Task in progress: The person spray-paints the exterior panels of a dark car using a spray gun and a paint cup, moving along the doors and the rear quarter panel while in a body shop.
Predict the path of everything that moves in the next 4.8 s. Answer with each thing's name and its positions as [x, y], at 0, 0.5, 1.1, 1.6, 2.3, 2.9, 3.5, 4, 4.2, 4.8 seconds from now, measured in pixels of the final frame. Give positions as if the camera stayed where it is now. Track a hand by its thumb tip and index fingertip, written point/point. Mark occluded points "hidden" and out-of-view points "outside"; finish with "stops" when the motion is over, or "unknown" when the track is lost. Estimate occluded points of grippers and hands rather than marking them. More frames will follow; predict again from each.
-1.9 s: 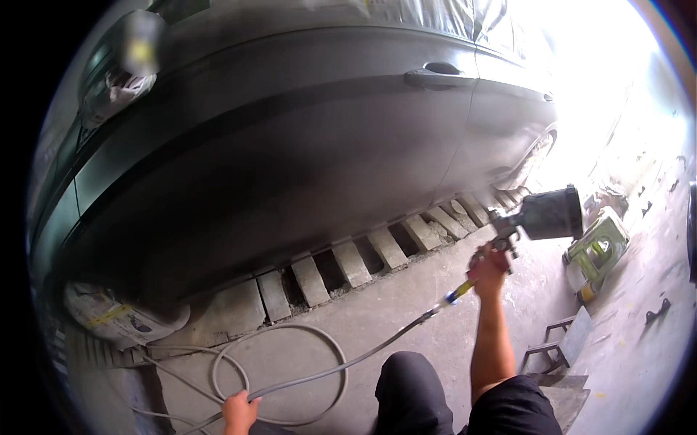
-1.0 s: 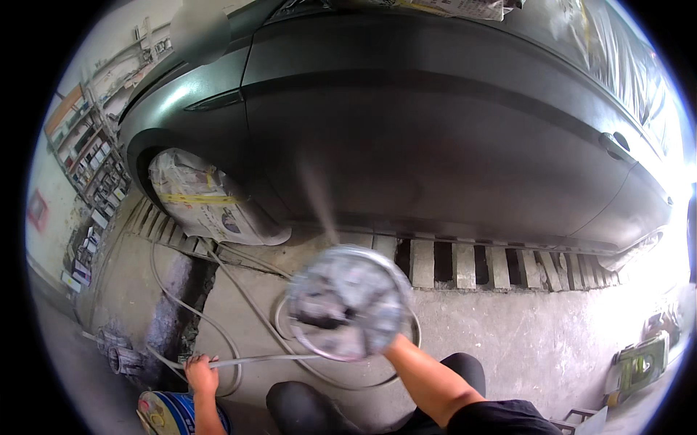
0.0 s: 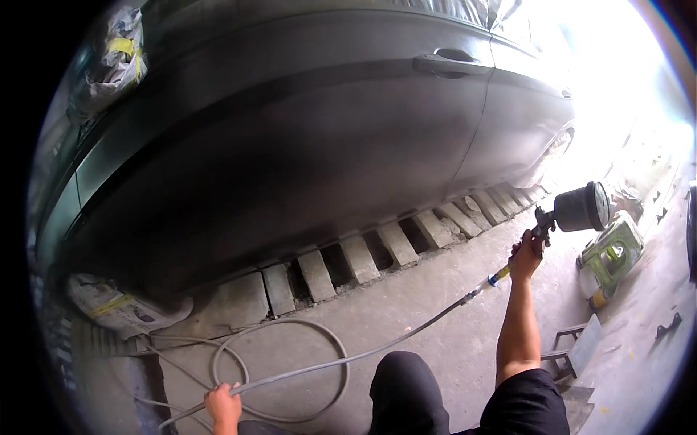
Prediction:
paint spray gun with cup: [561, 214] [391, 305] [285, 309] [543, 231] [278, 365] [376, 284] [523, 226] [264, 314] [207, 311] [512, 248]
gray air hose: [310, 369] [265, 399] [236, 420] [308, 379] [241, 415] [245, 419] [274, 386] [202, 434] outside [264, 384]
left hand: [235, 387]/[228, 395] [203, 422]/[200, 428] outside [241, 394]/[235, 402] [206, 424]/[204, 433] [195, 430]/outside [202, 402]/[197, 412] outside outside [189, 395]/[183, 405]
right hand: [527, 232]/[525, 238] [362, 318]/[358, 313] [264, 338]/[263, 327] [507, 247]/[505, 253] [294, 349]/[291, 335] [343, 319]/[342, 319] [489, 247]/[485, 254] [258, 356]/[260, 349] [223, 354]/[224, 345] [476, 269]/[476, 275]

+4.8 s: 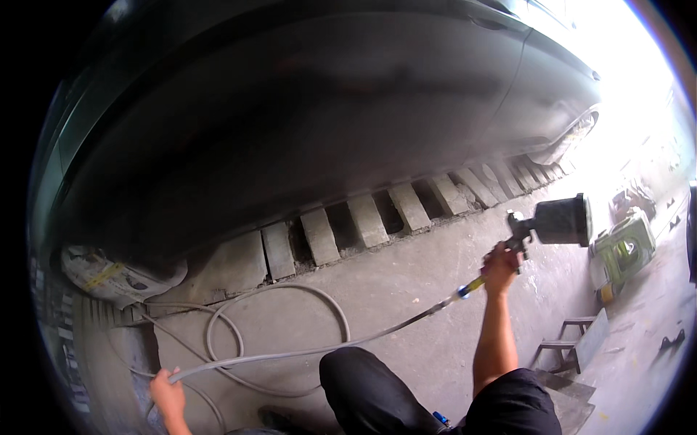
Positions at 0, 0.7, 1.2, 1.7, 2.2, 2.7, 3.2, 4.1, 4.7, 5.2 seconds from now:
paint spray gun with cup: [540, 225] [279, 270] [371, 242] [546, 228] [290, 261] [395, 242] [523, 229] [493, 231] [336, 249] [256, 264]
gray air hose: [256, 358] [197, 405] [210, 389] [273, 348] [197, 410] [218, 385] [271, 339] [251, 352] [188, 402] [189, 414]
left hand: [175, 372]/[170, 383] [139, 423]/[139, 426] [146, 411]/[145, 417] [192, 362]/[185, 374] [141, 429]/[140, 433] [149, 414]/[148, 419] [192, 361]/[187, 371] [165, 386]/[161, 393] [134, 424]/[133, 427] [151, 430]/outside
right hand: [500, 244]/[498, 250] [268, 319]/[269, 308] [337, 281]/[340, 282] [510, 238]/[505, 243] [279, 311]/[283, 308] [364, 273]/[364, 278] [488, 239]/[483, 243] [465, 247]/[461, 251] [319, 289]/[321, 293] [268, 318]/[264, 308]

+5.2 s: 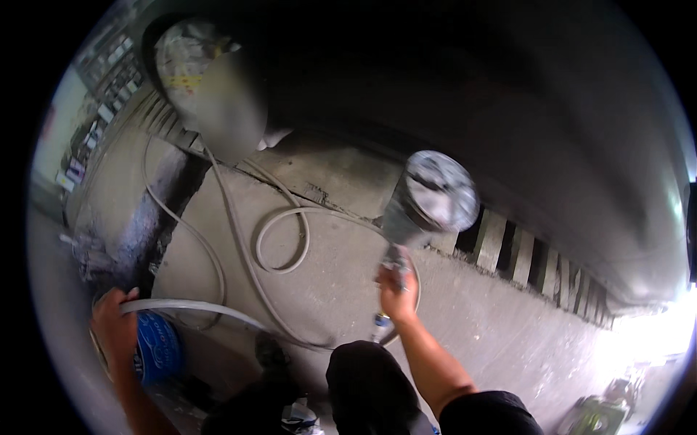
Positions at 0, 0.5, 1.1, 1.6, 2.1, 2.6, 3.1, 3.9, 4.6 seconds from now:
paint spray gun with cup: [420, 212] [369, 216] [268, 216] [458, 272] [273, 242] [553, 344] [430, 322] [564, 347] outside
gray air hose: [202, 307] [259, 333] [226, 343] [256, 340] [239, 331] [301, 342] [288, 336] [316, 336] [304, 341]
left hand: [131, 295]/[124, 305] [219, 323]/[210, 325] [180, 336]/[173, 341] [209, 316]/[199, 322] [175, 319]/[165, 322] [251, 317]/[244, 311] [237, 322]/[228, 315] [261, 320]/[253, 312] [219, 317]/[212, 306]
right hand: [385, 270]/[389, 257] [394, 263]/[404, 237] [316, 250]/[318, 223] [443, 320]/[459, 299] [335, 280]/[338, 244] [515, 376]/[535, 367] [441, 339]/[457, 306] [533, 341]/[531, 341] [565, 429]/[567, 421]

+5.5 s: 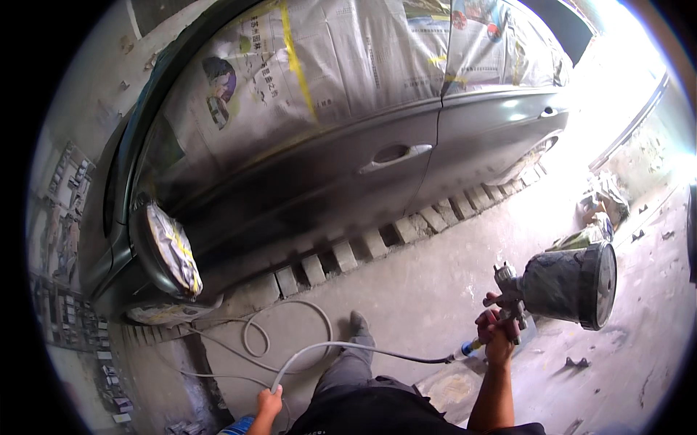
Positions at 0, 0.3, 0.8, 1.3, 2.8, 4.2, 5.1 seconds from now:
paint spray gun with cup: [544, 289] [568, 245] [570, 183] [581, 154] [570, 137] [532, 115] [570, 154]
gray air hose: [332, 344] [345, 320] [386, 293] [433, 294] [474, 289] [451, 310] [487, 268]
left hand: [281, 386]/[275, 395] [310, 368]/[301, 381] [367, 352]/[363, 368] [432, 351]/[433, 366] [483, 355]/[482, 361] [445, 383]/[435, 383] [504, 303]/[489, 319]
right hand: [491, 325]/[493, 297] [516, 279]/[516, 258] [536, 219]/[528, 205] [563, 191]/[550, 176] [572, 167]/[562, 163] [547, 162]/[545, 166] [556, 187]/[548, 186]

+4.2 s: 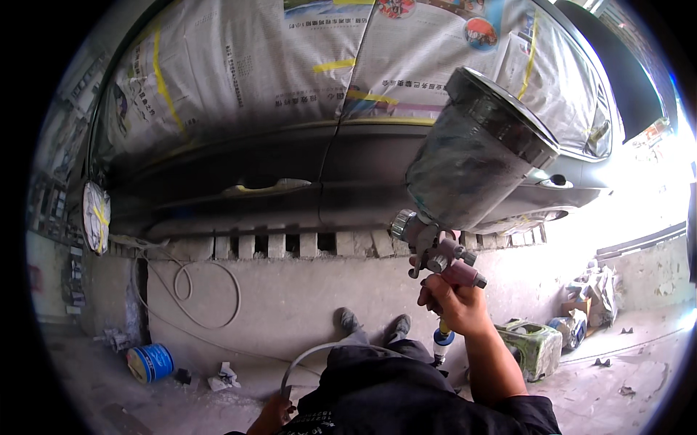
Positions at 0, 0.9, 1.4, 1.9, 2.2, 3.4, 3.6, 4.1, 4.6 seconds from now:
paint spray gun with cup: [457, 190] [522, 269] [509, 258] [491, 251] [486, 251] [484, 258] [484, 258] [486, 245] [538, 185]
gray air hose: [332, 345] [376, 329] [363, 312] [363, 312] [363, 312] [363, 312] [363, 312] [363, 312] [410, 359]
left hand: [291, 404]/[285, 398] [368, 374]/[354, 377] [359, 240]/[358, 227] [367, 223]/[377, 195] [363, 221]/[373, 195] [359, 216]/[375, 192] [356, 211]/[370, 184] [401, 324]/[398, 298] [387, 360]/[392, 349]
right hand: [431, 280]/[427, 283] [470, 302]/[465, 293] [456, 296]/[450, 287] [443, 290]/[437, 283] [440, 290]/[435, 284] [438, 295]/[433, 292] [441, 296]/[434, 292] [441, 299]/[437, 294] [481, 270]/[466, 252]

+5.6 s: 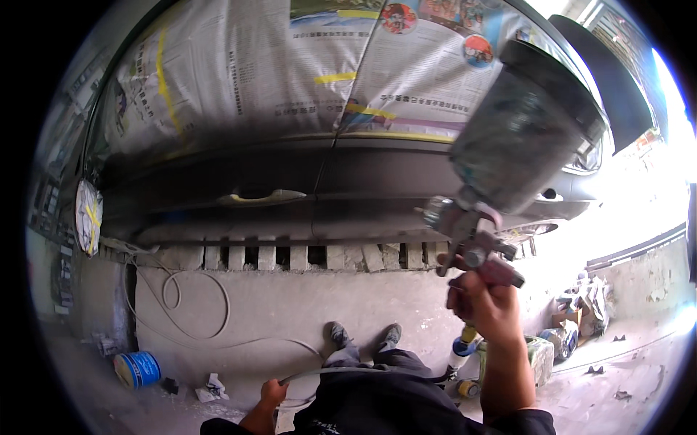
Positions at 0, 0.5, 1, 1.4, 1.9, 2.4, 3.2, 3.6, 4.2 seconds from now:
paint spray gun with cup: [501, 179] [604, 211] [509, 157] [583, 175] [646, 211] [589, 234] [619, 228] [489, 218] [603, 285]
gray air hose: [348, 370] [375, 364] [370, 366] [402, 365] [476, 340] [433, 351] [451, 345] [366, 373] [409, 363]
left hand: [289, 384]/[282, 386] [315, 377]/[306, 378] [307, 383]/[297, 386] [321, 375]/[311, 374] [412, 359]/[400, 357] [370, 369]/[356, 367] [397, 367]/[383, 369] [319, 421]/[315, 421] [344, 393]/[333, 393]
right hand: [468, 274]/[455, 263] [579, 259]/[567, 262] [499, 252]/[492, 259] [566, 228]/[559, 237] [631, 228]/[626, 234] [578, 272]/[574, 264] [597, 255]/[594, 259] [467, 298]/[469, 279] [571, 302]/[566, 305]

